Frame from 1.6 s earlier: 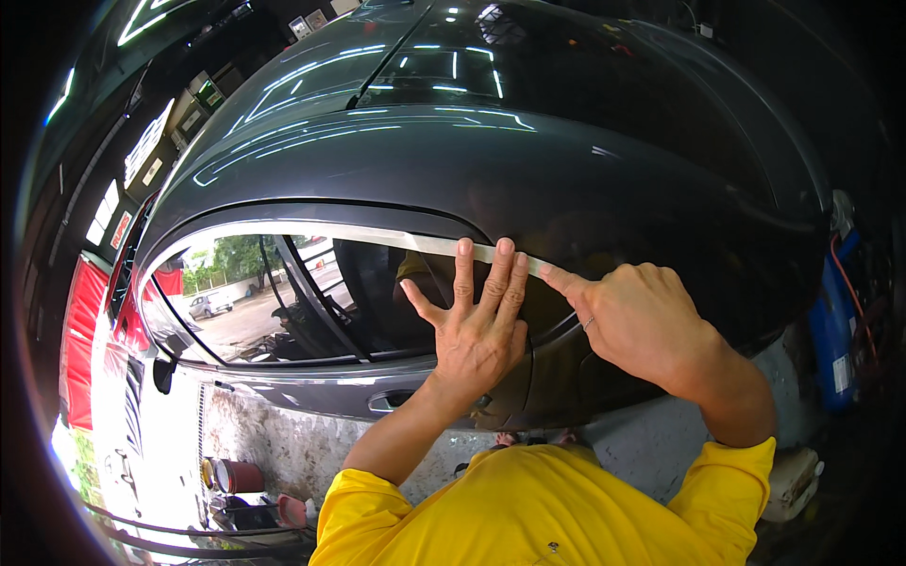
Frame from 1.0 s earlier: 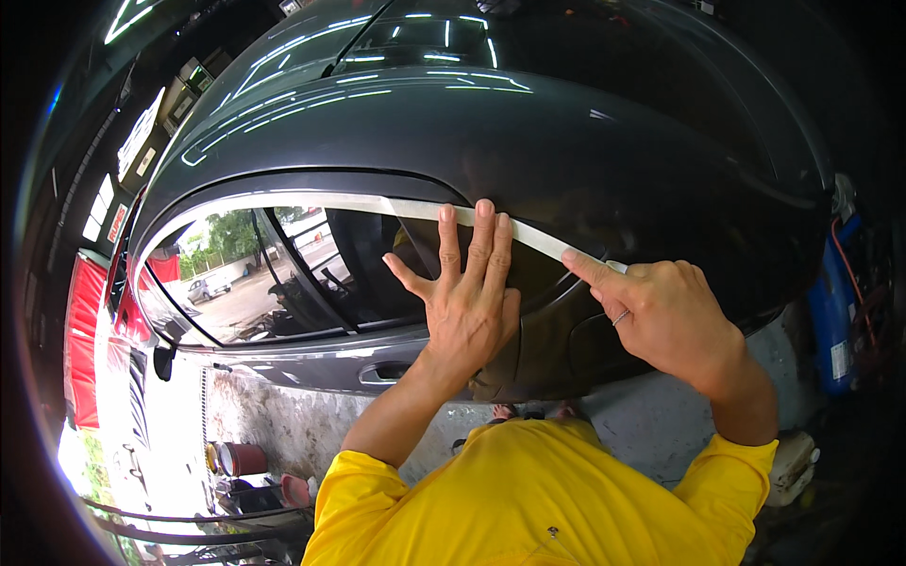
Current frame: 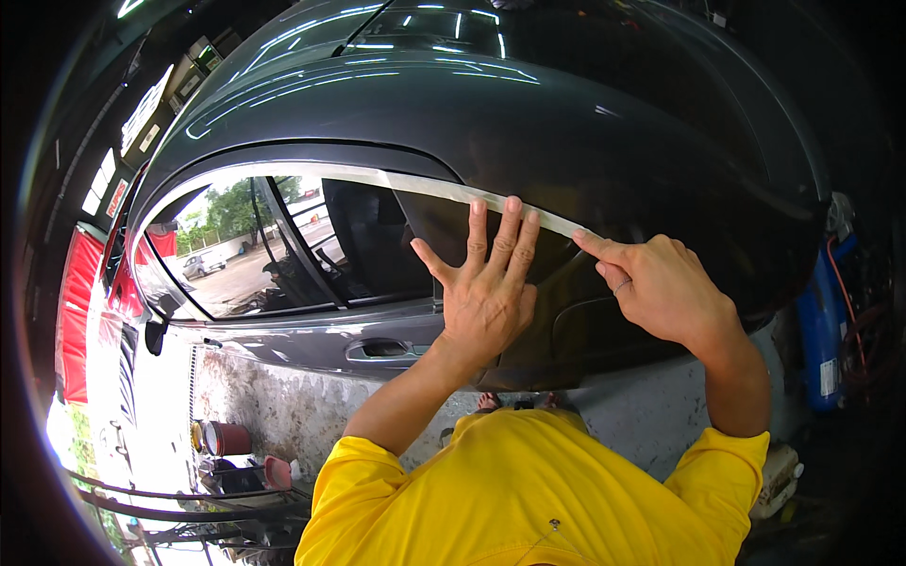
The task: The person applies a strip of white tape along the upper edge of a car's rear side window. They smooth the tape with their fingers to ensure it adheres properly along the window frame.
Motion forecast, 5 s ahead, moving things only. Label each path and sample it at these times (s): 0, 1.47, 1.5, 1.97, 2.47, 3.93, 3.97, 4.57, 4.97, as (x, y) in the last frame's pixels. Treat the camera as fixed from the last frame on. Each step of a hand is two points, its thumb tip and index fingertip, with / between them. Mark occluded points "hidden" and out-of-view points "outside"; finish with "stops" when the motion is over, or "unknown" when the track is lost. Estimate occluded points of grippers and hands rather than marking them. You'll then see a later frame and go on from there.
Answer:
left hand: (514, 284)/(531, 213) (452, 248)/(469, 180) (455, 247)/(469, 181) (456, 252)/(476, 188) (471, 256)/(476, 190) (512, 276)/(525, 207) (513, 276)/(525, 207) (556, 286)/(570, 219) (551, 355)/(573, 308)
right hand: (607, 263)/(586, 236) (610, 293)/(586, 249) (609, 292)/(586, 249) (611, 289)/(587, 244) (612, 283)/(589, 241) (602, 274)/(585, 237) (602, 274)/(585, 238) (626, 288)/(609, 249) (644, 279)/(640, 242)

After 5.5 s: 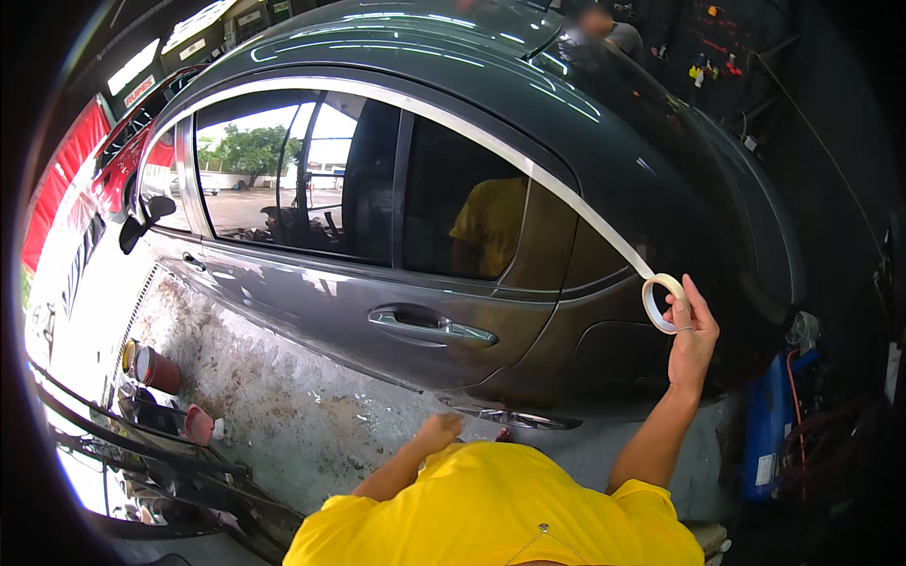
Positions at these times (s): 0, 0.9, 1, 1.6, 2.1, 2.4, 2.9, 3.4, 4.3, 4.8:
left hand: (458, 431)/(462, 420) (422, 446)/(420, 443) (431, 453)/(428, 449) (485, 457)/(480, 454) (548, 394)/(550, 382) (581, 297)/(608, 268) (585, 285)/(619, 244) (585, 289)/(620, 247) (582, 288)/(623, 246) (581, 289)/(626, 252)
right hand: (677, 299)/(683, 276) (667, 300)/(673, 275) (671, 295)/(673, 270) (679, 281)/(669, 260) (683, 289)/(675, 266) (680, 293)/(672, 274) (676, 290)/(668, 267) (671, 299)/(659, 280) (664, 312)/(646, 278) (664, 311)/(642, 276)

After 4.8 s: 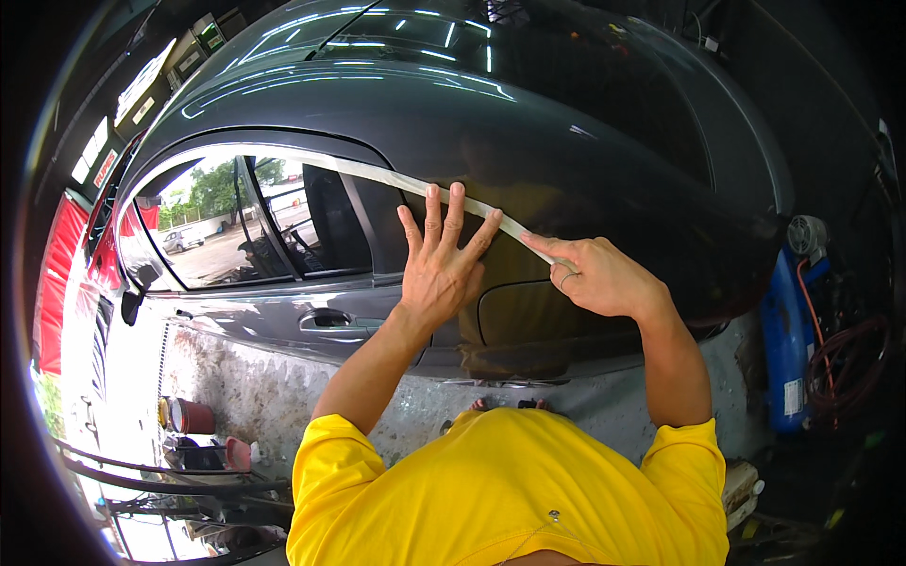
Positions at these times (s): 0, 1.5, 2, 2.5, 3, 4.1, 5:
roll of white masking tape: (569, 275) (570, 294) (569, 293) (570, 293) (562, 294) (532, 308) (541, 302)
left hand: (468, 261)/(499, 211) (451, 247)/(501, 215) (451, 241)/(501, 218) (453, 243)/(499, 217) (446, 239)/(496, 218) (425, 223)/(494, 219) (445, 228)/(494, 222)
right hand: (561, 270)/(527, 234) (556, 274)/(521, 237) (550, 274)/(521, 237) (549, 278)/(523, 235) (537, 279)/(520, 233) (517, 292)/(509, 239) (526, 283)/(515, 236)

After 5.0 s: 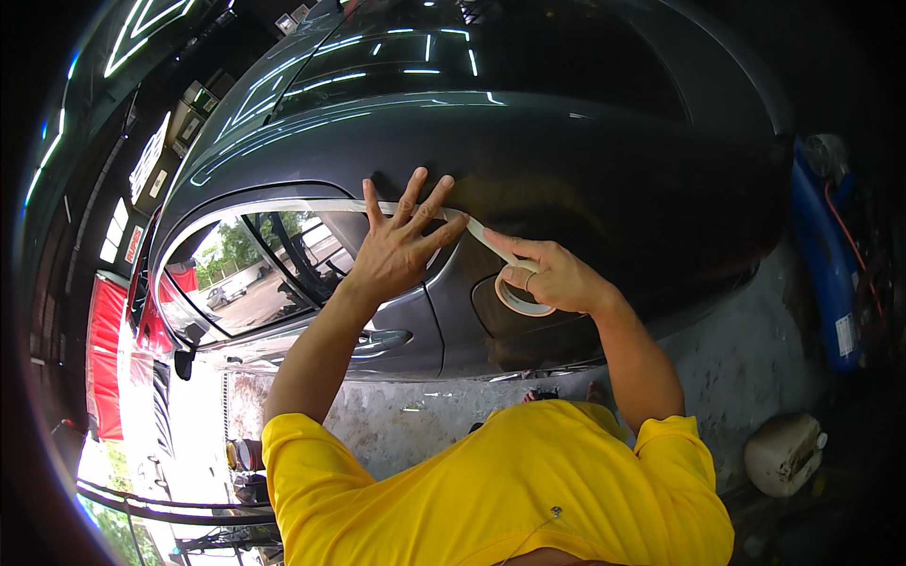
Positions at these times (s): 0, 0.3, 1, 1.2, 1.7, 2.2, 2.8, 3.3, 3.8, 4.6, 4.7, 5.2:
roll of white masking tape: (525, 289) (529, 284) (528, 284) (529, 283) (528, 285) (528, 285) (529, 284) (519, 290) (524, 285) (510, 290) (508, 292) (498, 297)
left hand: (426, 237)/(466, 221) (429, 242)/(462, 221) (432, 244)/(458, 217) (433, 242)/(460, 216) (444, 238)/(461, 217) (444, 243)/(461, 220) (454, 235)/(459, 223) (457, 229)/(461, 222) (455, 234)/(463, 222) (454, 227)/(460, 222) (452, 228)/(461, 222) (438, 225)/(458, 216)
right hand: (505, 274)/(488, 230) (509, 270)/(492, 230) (508, 271)/(490, 228) (507, 267)/(491, 224) (507, 271)/(489, 228) (506, 269)/(485, 232) (505, 267)/(484, 231) (497, 276)/(481, 231) (502, 271)/(484, 231) (493, 276)/(477, 232) (489, 277)/(475, 232) (480, 278)/(471, 227)

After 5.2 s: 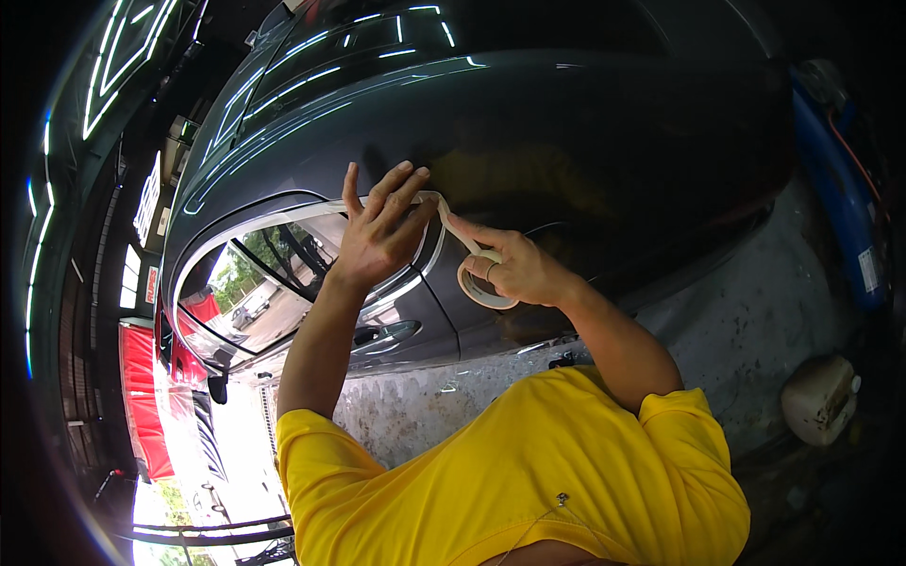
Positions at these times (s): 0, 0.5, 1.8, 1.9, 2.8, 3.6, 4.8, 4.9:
roll of white masking tape: (488, 280) (491, 277) (477, 283) (475, 282) (462, 285) (464, 277) (428, 320) (428, 321)
left hand: (416, 216)/(432, 203) (409, 214)/(434, 205) (400, 211)/(438, 200) (398, 208)/(439, 199) (401, 215)/(419, 203) (436, 210)/(412, 212) (441, 201)/(432, 194) (440, 202)/(430, 196)
right hand: (467, 264)/(449, 212) (471, 259)/(454, 211) (462, 263)/(448, 213) (460, 263)/(446, 214) (447, 268)/(440, 218) (446, 268)/(441, 220) (432, 301)/(435, 270) (431, 301)/(433, 270)

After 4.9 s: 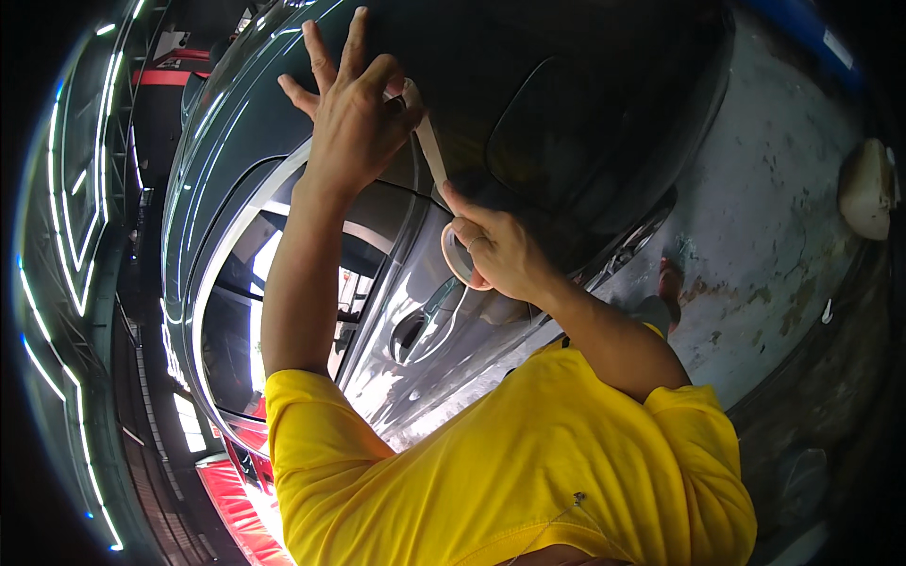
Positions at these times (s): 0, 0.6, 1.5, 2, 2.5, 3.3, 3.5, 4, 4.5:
roll of white masking tape: (467, 255) (466, 251) (461, 253) (460, 251) (467, 257) (452, 259) (446, 258) (456, 250) (455, 249)
left hand: (409, 99)/(394, 89) (384, 146)/(430, 116) (387, 158)/(425, 134) (383, 151)/(427, 124) (383, 137)/(421, 116) (379, 131)/(421, 109) (377, 131)/(420, 109) (372, 137)/(421, 114) (374, 152)/(417, 128)
right hand: (458, 226)/(444, 192) (458, 220)/(442, 185) (447, 221)/(433, 188) (447, 221)/(433, 185) (456, 226)/(441, 190) (437, 238)/(432, 193) (432, 236)/(425, 186) (442, 230)/(436, 188) (439, 226)/(433, 182)

